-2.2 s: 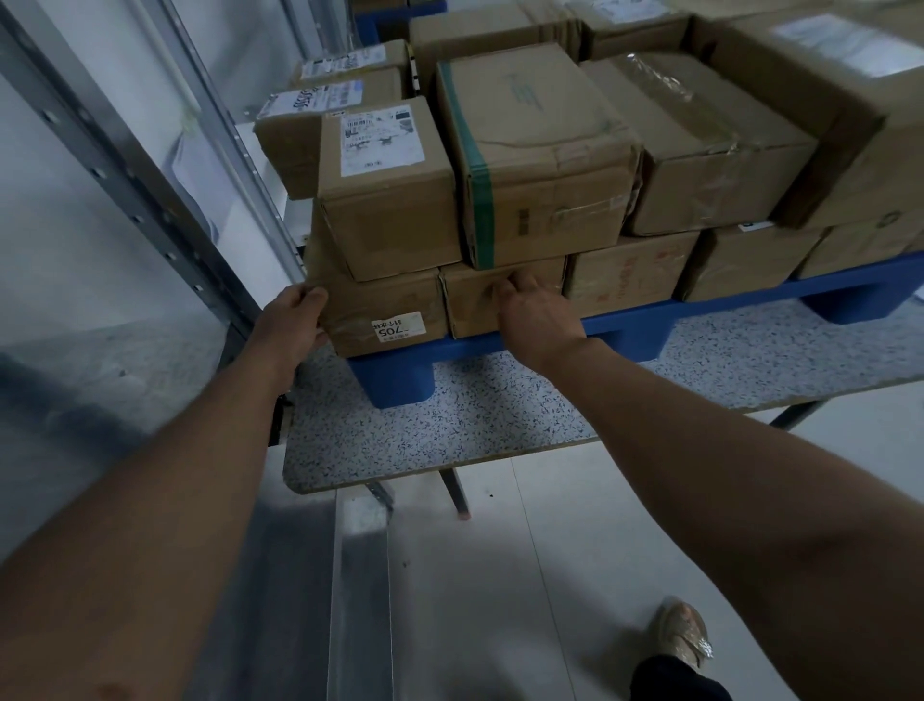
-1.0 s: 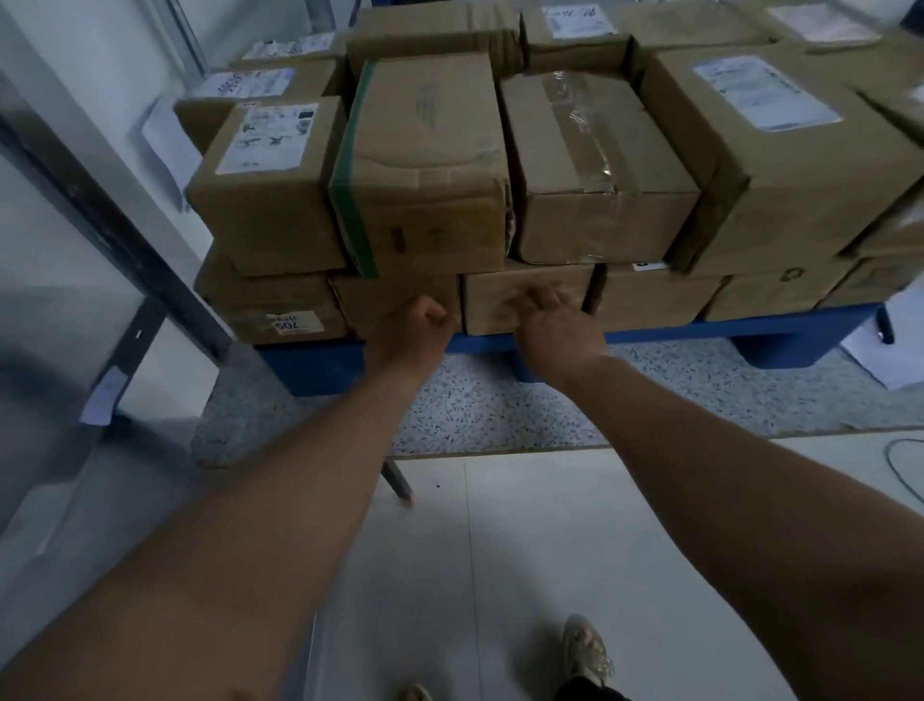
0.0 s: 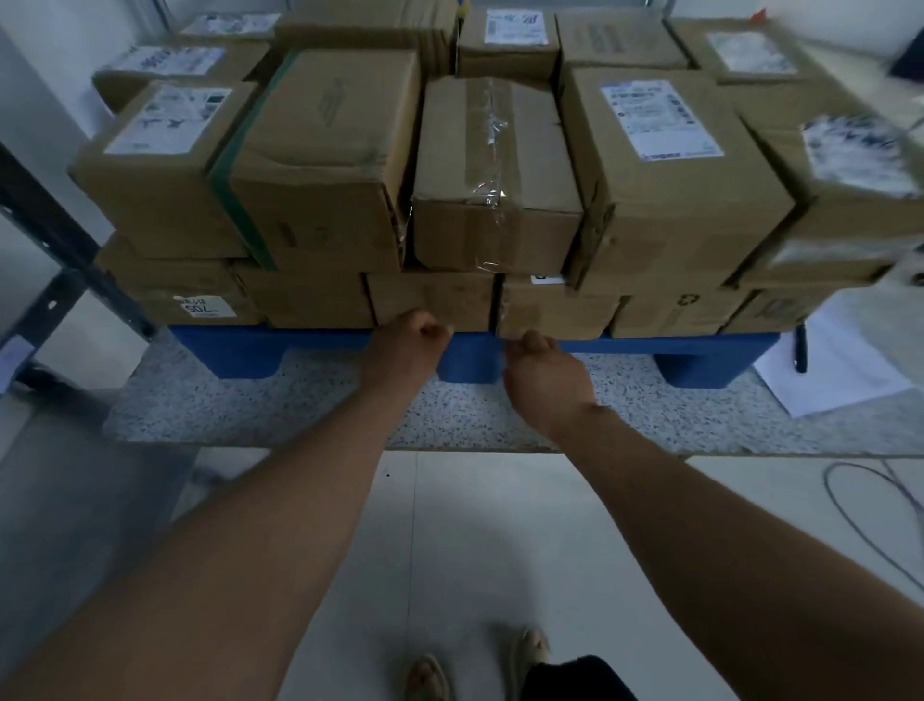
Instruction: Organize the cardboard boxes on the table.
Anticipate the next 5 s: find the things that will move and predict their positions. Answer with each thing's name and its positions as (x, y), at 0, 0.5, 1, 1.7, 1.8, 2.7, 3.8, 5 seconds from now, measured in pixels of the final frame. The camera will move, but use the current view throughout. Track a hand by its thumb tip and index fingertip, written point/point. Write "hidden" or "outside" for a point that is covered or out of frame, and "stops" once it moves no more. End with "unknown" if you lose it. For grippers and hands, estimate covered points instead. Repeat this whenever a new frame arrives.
left hand: (451, 319)/(445, 333) (506, 297)/(487, 311) (517, 307)/(504, 320) (639, 320)/(620, 312) (648, 316)/(636, 300) (736, 286)/(707, 227) (649, 253)/(681, 170) (460, 203)/(467, 162)
right hand: (530, 397)/(521, 377) (591, 354)/(574, 333) (597, 346)/(588, 337) (816, 324)/(847, 284) (811, 311)/(841, 263) (862, 293)/(871, 221) (847, 256)/(851, 211) (550, 201)/(540, 185)

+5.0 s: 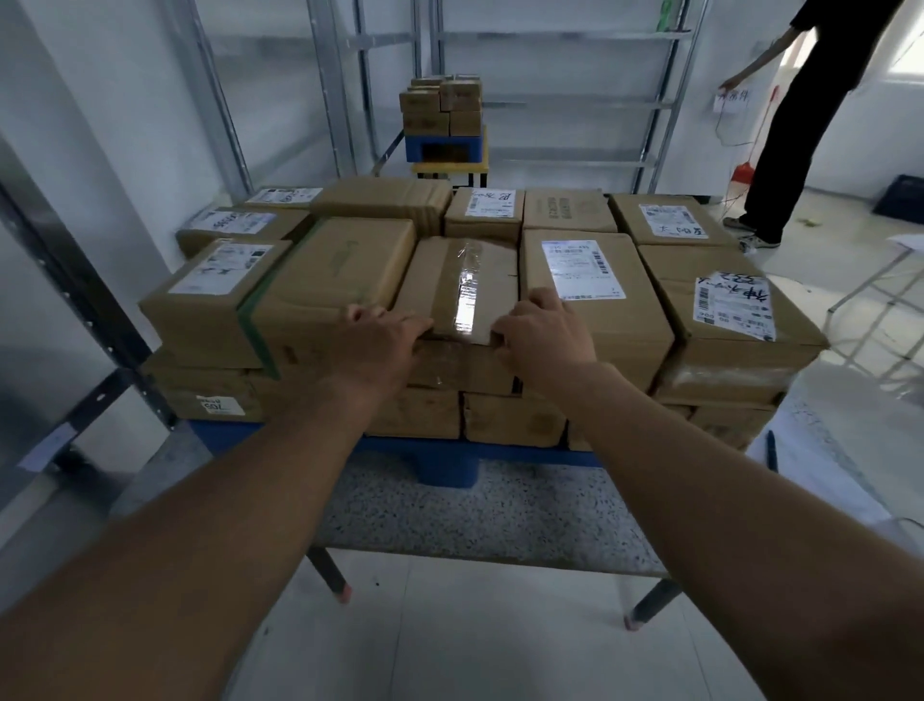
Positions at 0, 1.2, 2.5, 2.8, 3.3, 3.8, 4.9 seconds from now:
small cardboard box with smudged white label: (217, 299) (217, 299) (229, 300) (239, 303) (247, 305) stops
cardboard box with blue-cornered label marked 50556: (241, 228) (241, 228) (241, 228) (241, 228) (241, 228) (241, 228) (260, 232)
left hand: (424, 338)/(433, 308) (317, 331)/(319, 281) (159, 299)/(178, 290) (150, 300)/(185, 291) (142, 261)/(158, 259) (166, 214)/(166, 208) (211, 218)/(223, 226)
right hand: (495, 339)/(491, 325) (366, 341)/(382, 309) (222, 316)/(226, 287) (222, 313)/(219, 295) (218, 279)/(229, 252) (274, 217)/(285, 216) (311, 196)/(315, 199)

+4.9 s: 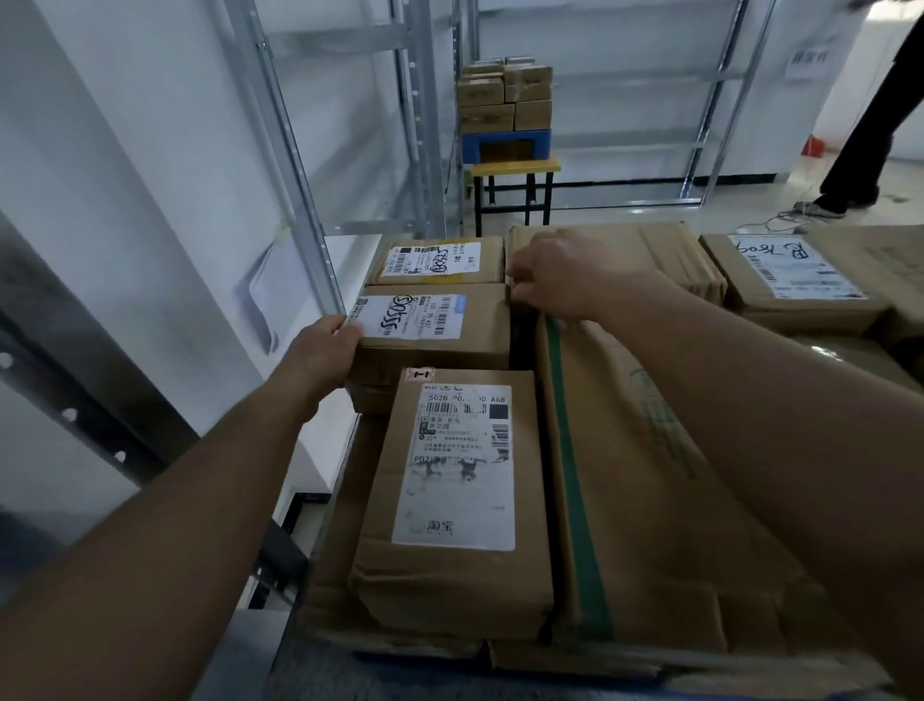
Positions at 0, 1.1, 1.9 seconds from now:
small cardboard box with yellow tape and label: (437, 263) (444, 264) (429, 280)
left hand: (354, 318)/(362, 322) (388, 269)/(395, 262) (364, 351)/(334, 307)
right hand: (515, 278)/(512, 277) (488, 254)/(486, 253) (555, 365)/(553, 307)

